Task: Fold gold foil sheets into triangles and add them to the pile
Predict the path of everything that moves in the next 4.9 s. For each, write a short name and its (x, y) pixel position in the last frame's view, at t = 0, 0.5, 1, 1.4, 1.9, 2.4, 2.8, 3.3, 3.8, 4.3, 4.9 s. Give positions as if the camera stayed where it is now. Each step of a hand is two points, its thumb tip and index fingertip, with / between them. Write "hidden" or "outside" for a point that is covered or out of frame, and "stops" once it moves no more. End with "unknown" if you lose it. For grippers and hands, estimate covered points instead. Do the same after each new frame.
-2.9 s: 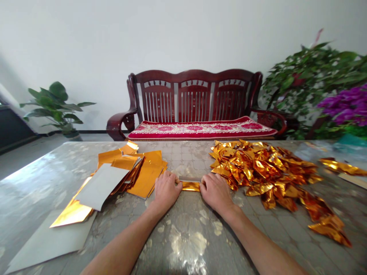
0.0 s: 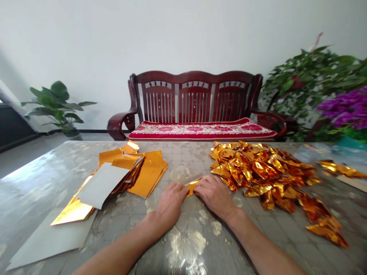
left hand: (183, 195)/(190, 197) (187, 193)/(185, 197) (187, 196)/(185, 196) (190, 191)/(186, 195) (177, 188)/(187, 187) (178, 187)/(185, 188) (178, 188)/(184, 189) (177, 187)/(184, 188) (181, 185)/(184, 187) (184, 185)/(185, 186) (183, 188)/(184, 189)
right hand: (196, 190)/(196, 191) (195, 188)/(196, 192) (194, 187)/(195, 192) (195, 190)/(195, 191) (194, 187)/(193, 189) (195, 185)/(196, 188) (195, 184)/(196, 188) (194, 184)/(196, 187) (195, 181)/(197, 186) (196, 182)/(197, 186) (194, 184)/(196, 188)

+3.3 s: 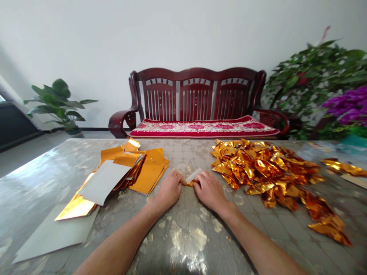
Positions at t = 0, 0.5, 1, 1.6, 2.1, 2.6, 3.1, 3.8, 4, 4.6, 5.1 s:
folded gold foil sheet: (191, 181) (192, 180) (192, 181) (191, 182) (191, 183) (191, 182) (192, 183) (195, 181) (196, 182) (199, 184) (200, 190)
left hand: (178, 184)/(185, 185) (183, 183)/(185, 185) (185, 182)/(186, 184) (184, 185)/(186, 187) (187, 184)/(185, 188) (186, 184)/(184, 187) (186, 184)/(184, 187) (190, 188)/(197, 185) (192, 192)/(198, 185) (194, 195)/(195, 191) (198, 195)/(195, 196)
right hand: (196, 181)/(197, 184) (197, 179)/(198, 183) (197, 180)/(199, 184) (195, 182)/(197, 186) (194, 182)/(196, 186) (195, 182)/(199, 187) (196, 183)/(200, 186) (198, 182)/(199, 184) (200, 182)/(199, 183) (211, 176)/(207, 176) (207, 180)/(207, 183)

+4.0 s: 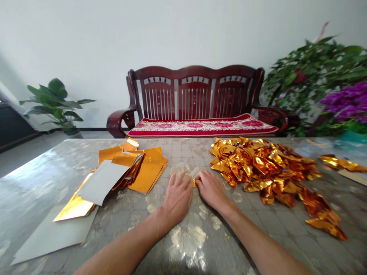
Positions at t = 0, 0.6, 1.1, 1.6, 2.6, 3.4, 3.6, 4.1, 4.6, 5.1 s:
folded gold foil sheet: (194, 180) (198, 182) (199, 188) (201, 190) (201, 193) stops
left hand: (191, 190)/(196, 183) (193, 194)/(194, 189) (196, 193)/(194, 194) (198, 196)/(200, 192) (198, 195)/(199, 193) (197, 194)/(198, 192) (197, 194)/(197, 193) (197, 195)/(198, 191) (198, 196)/(199, 189) (198, 196)/(199, 186)
right hand: (198, 180)/(198, 181) (210, 174)/(206, 174) (205, 178)/(206, 181) (204, 178)/(203, 178) (204, 181)/(203, 184) (204, 181)/(202, 184) (203, 182)/(202, 185) (203, 183)/(202, 187) (206, 185)/(200, 187) (206, 185)/(200, 188)

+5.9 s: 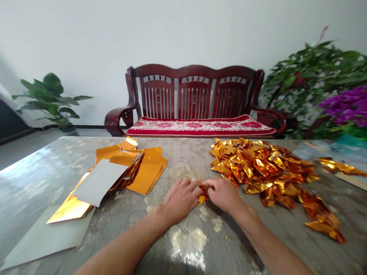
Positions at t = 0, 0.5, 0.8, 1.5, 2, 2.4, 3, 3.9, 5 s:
folded gold foil sheet: (203, 194) (203, 194) (202, 194) (199, 193) (195, 193) (194, 185) (195, 195) (190, 199) (193, 182)
left hand: (201, 199)/(202, 191) (200, 197)/(202, 192) (200, 198)/(201, 195) (196, 197)/(192, 181) (190, 184)/(191, 185) (190, 184)/(191, 186) (191, 186)/(193, 188) (192, 180)/(192, 184) (193, 179)/(189, 184)
right hand: (212, 187)/(200, 188) (216, 191)/(200, 187) (220, 194)/(208, 197) (203, 186)/(202, 186) (201, 185)/(197, 180) (202, 186)/(198, 186) (198, 188)/(199, 180) (194, 186)/(197, 175) (199, 180)/(199, 179)

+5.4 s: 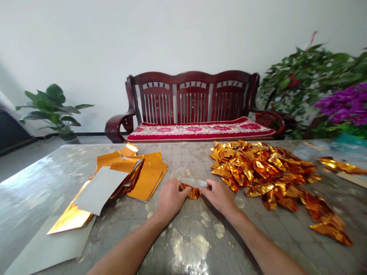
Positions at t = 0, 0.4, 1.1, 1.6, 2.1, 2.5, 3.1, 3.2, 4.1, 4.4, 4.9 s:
left hand: (188, 187)/(183, 194) (186, 190)/(181, 182) (190, 202)/(194, 201) (191, 207)/(199, 202) (193, 209)/(199, 203) (192, 209)/(196, 206) (194, 208)/(196, 207) (193, 208)/(195, 208) (192, 207)/(199, 200) stops
right hand: (202, 187)/(207, 192) (202, 187)/(202, 180) (199, 192)/(198, 193) (201, 191)/(201, 193) (201, 190)/(201, 193) (200, 190)/(199, 190) (204, 187)/(203, 190) (202, 188)/(203, 190) (203, 185)/(203, 187) (205, 183)/(204, 185) (203, 185)/(203, 184)

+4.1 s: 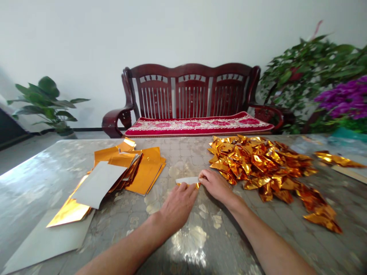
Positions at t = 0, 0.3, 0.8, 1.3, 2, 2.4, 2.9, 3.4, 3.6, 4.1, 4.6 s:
folded gold foil sheet: (189, 182) (190, 182) (189, 182) (191, 186) (191, 185) (190, 186) (190, 188) (191, 188) (191, 188) (191, 191) (192, 188)
left hand: (191, 200)/(197, 193) (191, 200)/(196, 194) (191, 201)/(198, 193) (182, 187)/(186, 188) (183, 186)/(182, 183) (184, 185)/(182, 183) (182, 184)/(182, 187) (183, 193)/(182, 194) (186, 190)/(181, 193) (184, 190)/(178, 188) (186, 185)/(183, 188)
right hand: (202, 178)/(201, 181) (204, 177)/(202, 179) (201, 178)/(201, 177) (199, 182)/(199, 183) (200, 181)/(197, 179) (198, 182)/(196, 180) (197, 181)/(195, 184) (202, 184)/(196, 187) (199, 184)/(200, 189) (198, 187)/(200, 185) (202, 185)/(203, 186)

